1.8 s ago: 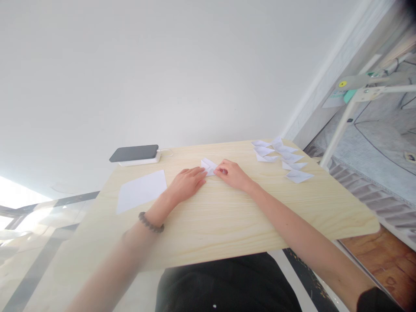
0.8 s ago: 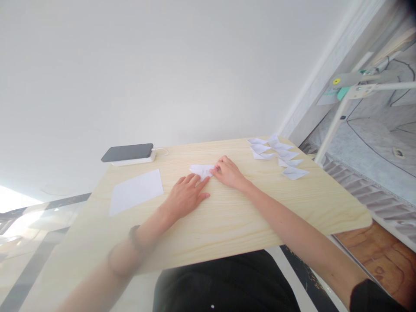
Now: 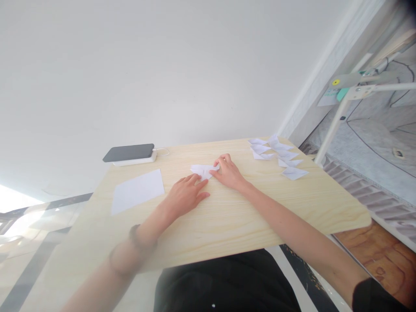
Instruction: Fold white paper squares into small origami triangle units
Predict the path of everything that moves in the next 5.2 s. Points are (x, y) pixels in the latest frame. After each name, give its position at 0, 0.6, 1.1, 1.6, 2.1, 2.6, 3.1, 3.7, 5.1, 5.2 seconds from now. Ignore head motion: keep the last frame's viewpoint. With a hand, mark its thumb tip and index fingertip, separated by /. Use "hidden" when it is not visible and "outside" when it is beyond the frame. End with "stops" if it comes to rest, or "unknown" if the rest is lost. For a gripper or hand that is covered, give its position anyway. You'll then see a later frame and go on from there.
left hand: (208, 193)/(208, 183) (208, 194)/(208, 183) (207, 193)/(208, 183) (203, 192)/(206, 185) (202, 192)/(206, 186) (202, 193)/(206, 185) (203, 192)/(207, 187) (202, 190)/(207, 185) (203, 185)/(208, 182) (201, 182)/(203, 173)
right hand: (212, 172)/(215, 166) (221, 170)/(218, 160) (210, 177)/(213, 165) (211, 177)/(213, 166) (207, 180)/(212, 167) (208, 181)/(212, 167) (208, 181)/(212, 166) (208, 180)/(213, 166) (212, 173)/(210, 165) (212, 174)/(209, 166)

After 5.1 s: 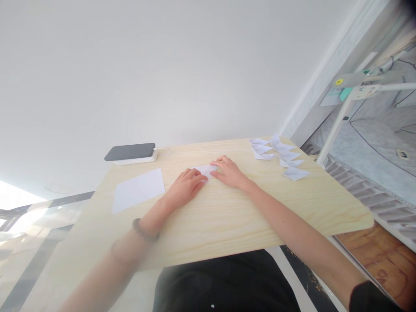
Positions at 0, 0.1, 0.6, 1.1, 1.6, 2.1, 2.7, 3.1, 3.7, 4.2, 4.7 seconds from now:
white folded origami paper: (206, 171) (206, 173) (205, 172) (204, 173) (205, 174) (204, 173) (214, 173) (211, 168) (213, 169) (213, 170) (215, 173)
left hand: (204, 184)/(208, 181) (202, 181)/(204, 172) (199, 178)/(198, 166) (199, 178)/(200, 166) (200, 179)/(202, 173) (195, 178)/(194, 178) (203, 188)/(211, 184) (205, 190)/(212, 185) stops
right hand: (213, 173)/(211, 165) (212, 173)/(210, 166) (213, 173)/(208, 165) (212, 173)/(207, 170) (213, 174)/(209, 176) (218, 171)/(219, 175) (217, 169)/(221, 166) (209, 177)/(212, 167) (209, 177)/(211, 163) (210, 177)/(214, 166) (217, 167)/(220, 161)

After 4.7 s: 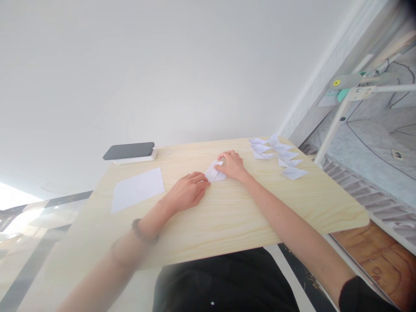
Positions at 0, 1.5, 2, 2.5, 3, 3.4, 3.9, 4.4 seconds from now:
white folded origami paper: (214, 172) (204, 181) (203, 179) (202, 178) (201, 172) (203, 174) stops
left hand: (204, 189)/(212, 187) (202, 183)/(199, 175) (202, 183)/(199, 175) (202, 181)/(200, 172) (199, 175)/(195, 167) (202, 176)/(199, 173) (200, 174)/(198, 171) (195, 174)/(196, 173)
right hand: (216, 167)/(219, 161) (209, 177)/(207, 171) (208, 178)/(206, 172) (211, 178)/(211, 173) (211, 170)/(208, 166) (206, 177)/(207, 173) (207, 174)/(209, 177) (213, 172)/(208, 174)

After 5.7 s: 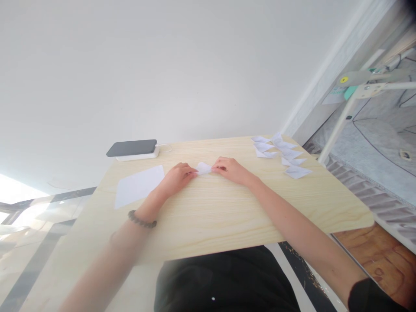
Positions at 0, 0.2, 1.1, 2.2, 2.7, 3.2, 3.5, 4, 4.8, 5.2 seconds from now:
left hand: (196, 174)/(199, 173) (196, 172)/(198, 170) (194, 172)/(196, 169) (201, 178)/(205, 173) (200, 173)/(202, 171) (200, 174)/(202, 174) (198, 173)/(199, 173) (192, 170)/(195, 170) (197, 171)/(201, 165) (200, 172)/(204, 171)
right hand: (214, 171)/(213, 174) (214, 168)/(209, 170) (214, 169)/(206, 170) (218, 173)/(213, 174) (210, 170)/(208, 171) (206, 173)/(205, 173) (212, 170)/(210, 170) (218, 166)/(216, 167) (215, 167)/(213, 168) (208, 173)/(213, 172)

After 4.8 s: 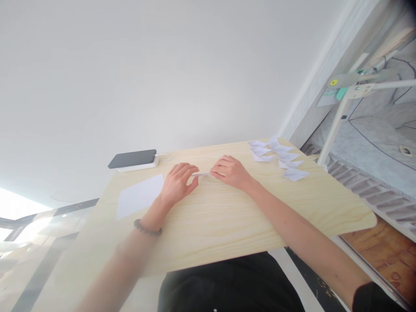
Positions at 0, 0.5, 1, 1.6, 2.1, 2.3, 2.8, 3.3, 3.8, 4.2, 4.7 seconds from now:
left hand: (196, 178)/(200, 172) (200, 180)/(203, 178) (199, 178)/(201, 176) (205, 182)/(195, 183) (197, 179)/(195, 180) (197, 180)/(191, 181) (199, 178)/(195, 165) (195, 173)/(196, 170) (194, 174)/(199, 173) (196, 176)/(201, 175) (198, 178)/(199, 172)
right hand: (214, 173)/(213, 174) (207, 180)/(212, 179) (212, 176)/(214, 170) (214, 179)/(219, 177) (214, 179)/(220, 177) (214, 178)/(221, 175) (211, 177)/(214, 177) (213, 173)/(211, 169) (216, 176)/(212, 172) (212, 179)/(209, 177) (213, 172)/(210, 170)

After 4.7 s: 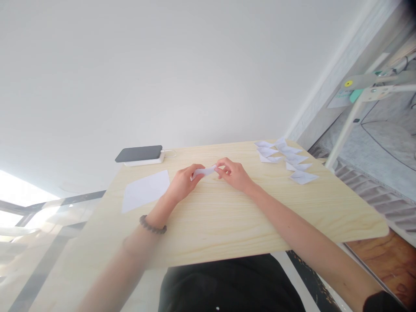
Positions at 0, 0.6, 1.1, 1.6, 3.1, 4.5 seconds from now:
white folded origami paper: (205, 172) (206, 173) (207, 172) (207, 170) (197, 189) (200, 184)
left hand: (203, 176)/(204, 169) (205, 176)/(205, 171) (203, 176)/(207, 172) (203, 174)/(204, 165) (208, 178)/(207, 181) (207, 178)/(206, 175)
right hand: (218, 170)/(215, 168) (216, 173)/(214, 171) (216, 174)/(216, 174) (217, 171)/(214, 169) (214, 181)/(214, 184) (217, 180)/(217, 184)

